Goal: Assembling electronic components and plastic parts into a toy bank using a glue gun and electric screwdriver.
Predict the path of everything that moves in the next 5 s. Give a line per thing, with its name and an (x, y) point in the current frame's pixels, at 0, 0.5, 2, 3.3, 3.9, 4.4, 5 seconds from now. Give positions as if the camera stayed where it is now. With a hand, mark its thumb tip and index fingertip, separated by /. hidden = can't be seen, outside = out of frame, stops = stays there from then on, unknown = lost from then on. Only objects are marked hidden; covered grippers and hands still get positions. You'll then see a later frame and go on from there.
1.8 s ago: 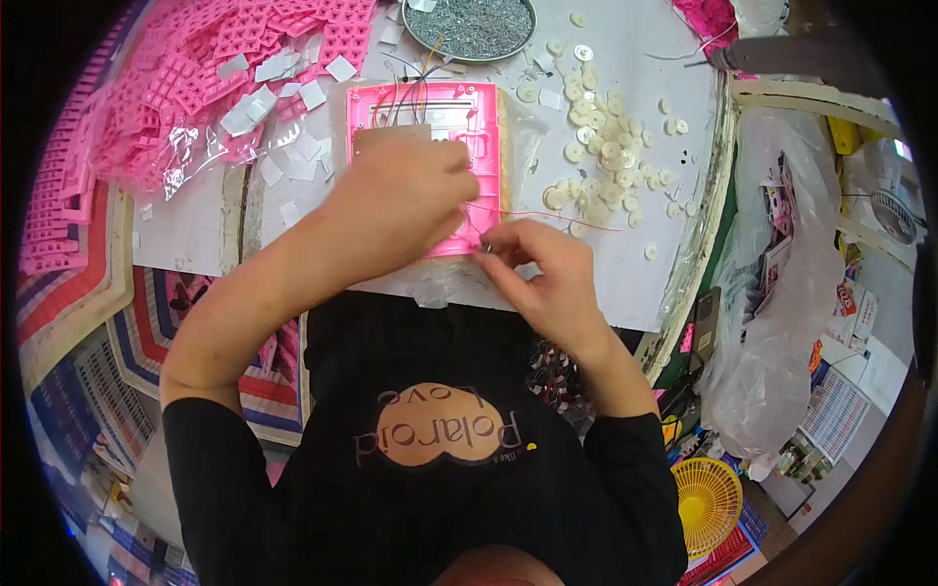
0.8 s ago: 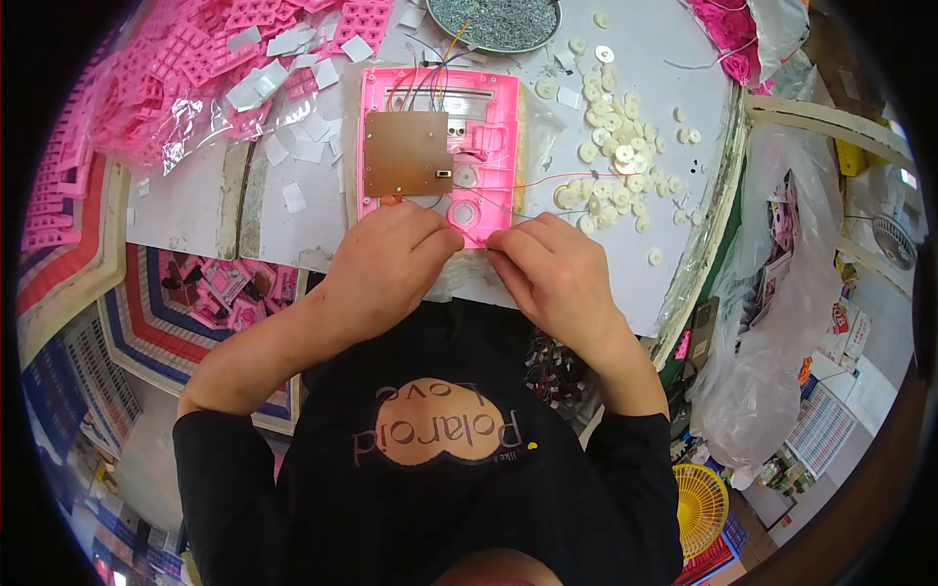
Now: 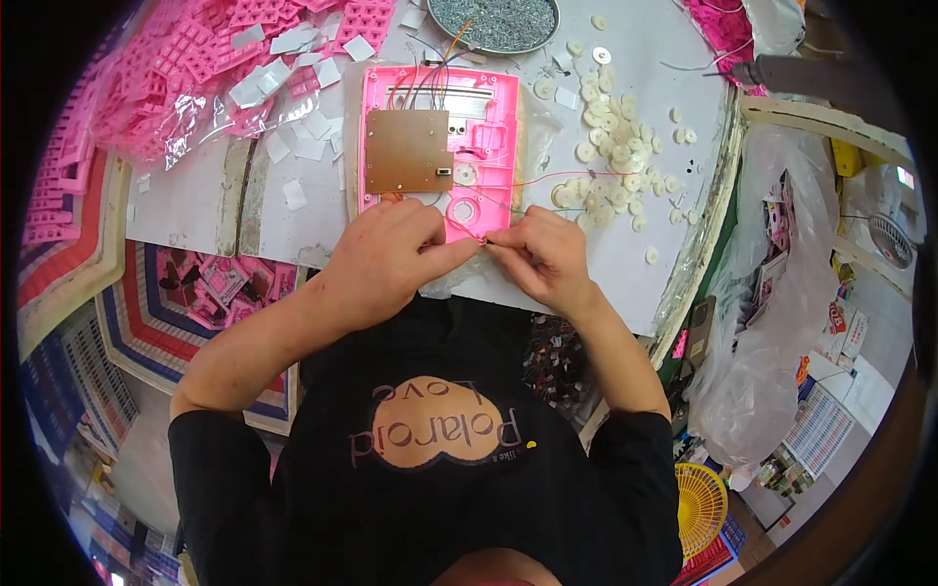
left hand: (431, 259)/(468, 248) (443, 263)/(478, 238) (422, 82)/(414, 72) (422, 87)/(419, 85) (436, 105)/(434, 96) (445, 126)/(448, 118) (450, 139)/(456, 134)
right hand: (491, 254)/(494, 239) (495, 180)/(499, 162) (442, 112)/(446, 98) (480, 97)/(483, 93) (466, 175)/(469, 168) (463, 169)/(469, 160) (464, 174)/(474, 166)

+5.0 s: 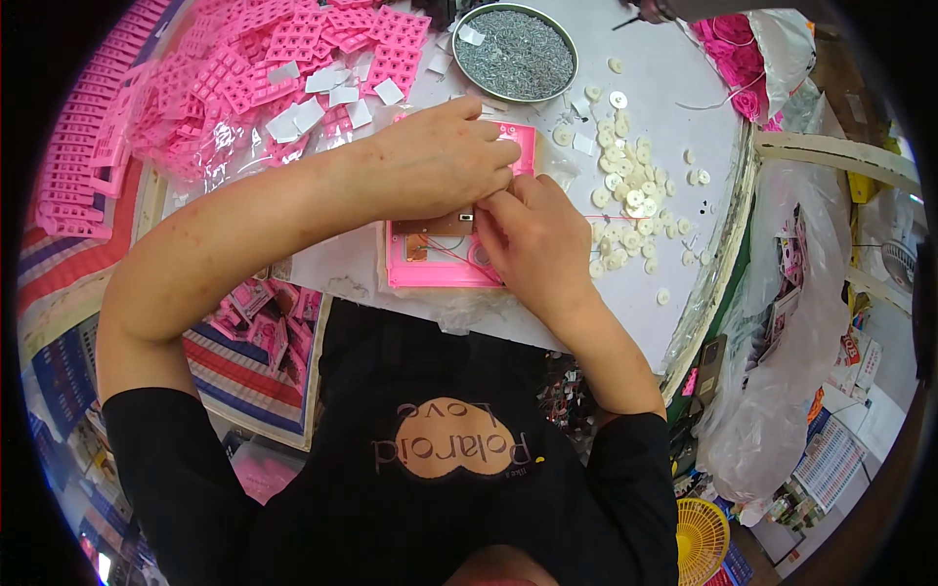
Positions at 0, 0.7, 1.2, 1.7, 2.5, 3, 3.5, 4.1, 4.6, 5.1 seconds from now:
black plastic mechanism housing: hidden hidden hidden hidden hidden hidden hidden (615, 248) (500, 208) (462, 214)
left hand: (474, 183)/(480, 177) (463, 148)/(461, 144) (467, 149)/(471, 144) (436, 105)/(430, 96) (446, 154)/(443, 145) (443, 165)/(440, 156) (427, 182)/(427, 173) (414, 166)/(405, 161) (420, 162)/(410, 156) (404, 155)/(402, 146)
right hand: (486, 218)/(496, 210) (493, 175)/(499, 168) (497, 209)/(489, 192) (488, 207)/(481, 175) (488, 192)/(482, 141) (534, 176)/(526, 130) (644, 11)/(657, 2) (602, 232)/(611, 195) (478, 271)/(502, 206) (517, 202)/(496, 166)

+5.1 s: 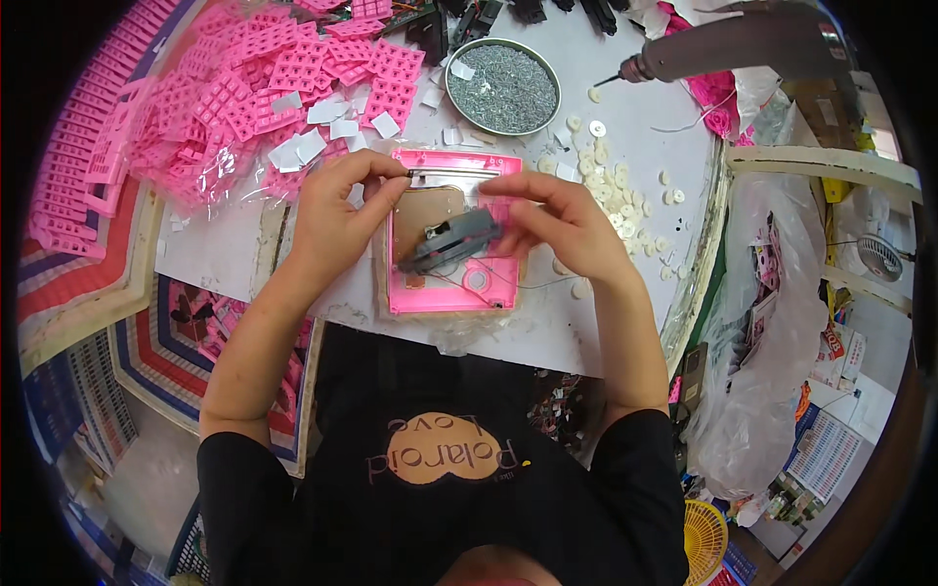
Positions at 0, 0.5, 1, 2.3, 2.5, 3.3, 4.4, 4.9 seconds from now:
black plastic mechanism housing: (450, 242) (422, 236) (439, 237) (437, 244) (435, 245) (439, 233) stops
grey electric screwdriver: (733, 44) (733, 44) (733, 44) (733, 44) (733, 44) (767, 136) (712, 286) (658, 246)
left hand: (400, 187)/(398, 178) (401, 182)/(398, 176) (410, 211)/(410, 197) (416, 212)/(410, 201) (415, 212)/(405, 207) (501, 98)/(501, 91) (430, 253)/(418, 215) (419, 261)/(411, 217)
right hand: (506, 231)/(485, 197) (456, 242)/(446, 191) (476, 254)/(467, 213) (472, 252)/(432, 215) (472, 253)/(435, 216) (749, 125)/(728, 70) (543, 281)/(565, 181) (433, 222)/(468, 162)

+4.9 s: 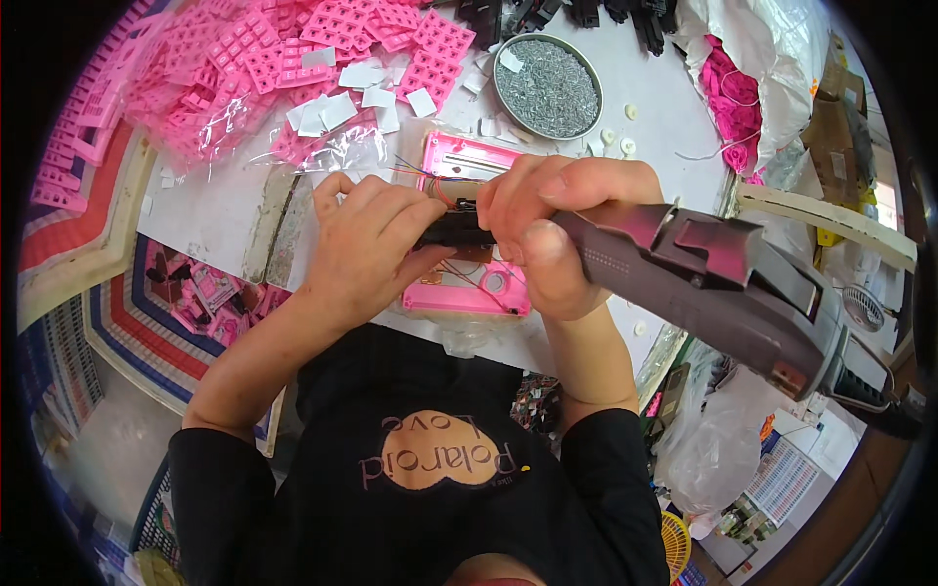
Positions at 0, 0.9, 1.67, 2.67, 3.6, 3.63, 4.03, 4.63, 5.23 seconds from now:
pink toy bank panel with circuit board: (475, 227) (475, 227) (475, 227) (475, 227) (475, 227) (475, 227) (475, 227) (475, 227) (192, 368)
black plastic mechanism housing: (460, 227) (476, 216) (494, 168) (522, 166) (522, 166) (522, 166) (522, 166) (522, 166) (174, 329)
grey electric screwdriver: (696, 286) (805, 164) (805, 164) (767, 122) (750, 329) (749, 327) (758, 221) (689, 131) (809, 244)
left hand: (438, 254)/(440, 208) (434, 239)/(449, 178) (453, 236)/(461, 162) (555, 92)/(538, 81) (497, 255)/(505, 234) (501, 242)/(509, 218) (489, 179)/(510, 159) (492, 178)/(512, 157) (159, 349)/(157, 314)
right hand: (510, 234)/(555, 175) (506, 254)/(501, 202) (517, 193)/(523, 154) (668, 124)/(658, 40) (643, 306)/(700, 245) (651, 298)/(706, 239) (639, 155)/(681, 122) (546, 118)/(571, 98) (728, 139)/(737, 132)

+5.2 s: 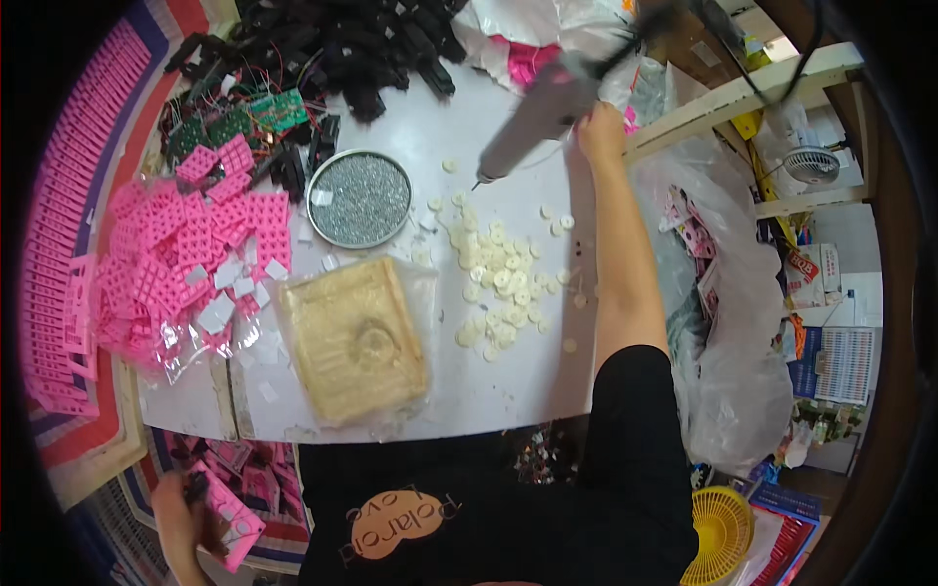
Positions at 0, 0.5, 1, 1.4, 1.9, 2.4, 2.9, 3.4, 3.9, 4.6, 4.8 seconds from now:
bunch of dark pink plastic knobs: (531, 62) (538, 75) (534, 91) (534, 137) (523, 162) stops
dark pink round plastic knob: hidden hidden hidden hidden hidden (408, 358) (386, 362) (379, 344) stops
pink toy bank panel with cutouts: hidden hidden hidden hidden hidden hidden hidden hidden (63, 284) (65, 361) (192, 320)
left hand: (193, 506)/(182, 481) (221, 489)/(206, 471) (210, 464)/(199, 449) (200, 445)/(192, 434) (305, 400)/(302, 380) (400, 381)/(400, 381) (379, 401)/(367, 399) (366, 418)/(374, 372) (81, 242)/(69, 240) (97, 316)/(96, 300) (158, 341)/(163, 320)
right hand: (581, 114)/(586, 101) (551, 41)/(556, 35) (548, 49)/(554, 37) (535, 83)/(539, 62) (583, 193)/(598, 160) (413, 369)/(400, 367) (388, 350)/(390, 339) (390, 333)/(387, 320) (472, 321)/(467, 311) (649, 249)/(653, 244) (661, 226)/(673, 229)

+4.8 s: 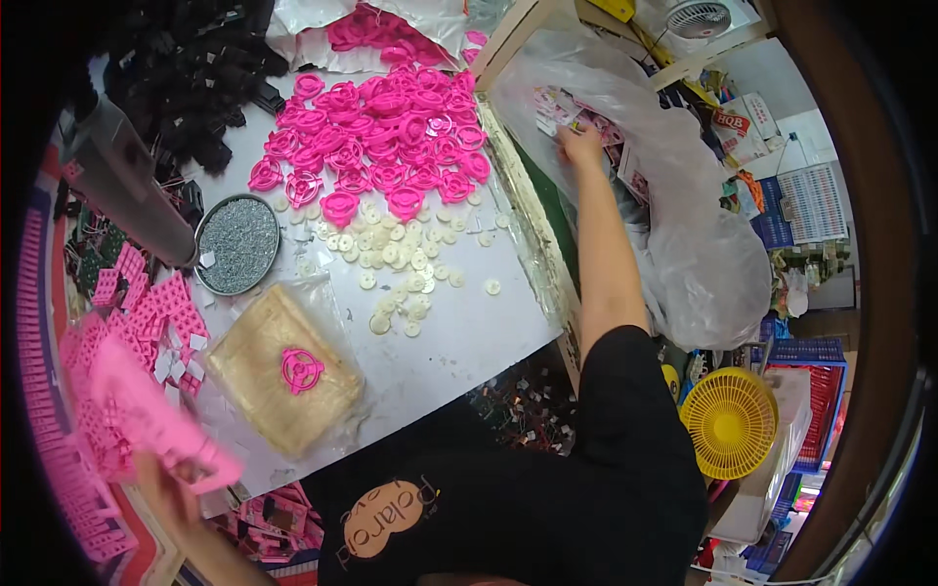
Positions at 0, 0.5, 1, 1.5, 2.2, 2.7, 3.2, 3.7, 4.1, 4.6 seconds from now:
pink toy bank panel with cutouts: (161, 418) (228, 403) (279, 360) (264, 377) (247, 365) (238, 371) (243, 381) (238, 392) (243, 399) (255, 406)
Hello Kitty printed face card: (564, 114) (601, 176) (353, 341) (259, 395) (245, 396) (219, 420) (241, 414) (242, 421) (243, 428) (255, 440)
left hand: (143, 450)/(141, 430) (201, 437)/(191, 409) (207, 399)/(248, 354) (225, 404)/(218, 380) (246, 404)/(169, 384) (186, 433)/(159, 402) (232, 416)/(183, 395) (239, 423)/(177, 412) (243, 429)/(185, 411) (251, 438)/(208, 423)
right hand: (559, 132)/(575, 130) (635, 197)/(631, 192) (406, 422)/(381, 423) (293, 408)/(272, 341) (277, 386)/(265, 354) (275, 348)/(260, 346) (263, 424)/(246, 372) (294, 448)/(247, 373) (297, 456)/(239, 375) (310, 461)/(258, 399)

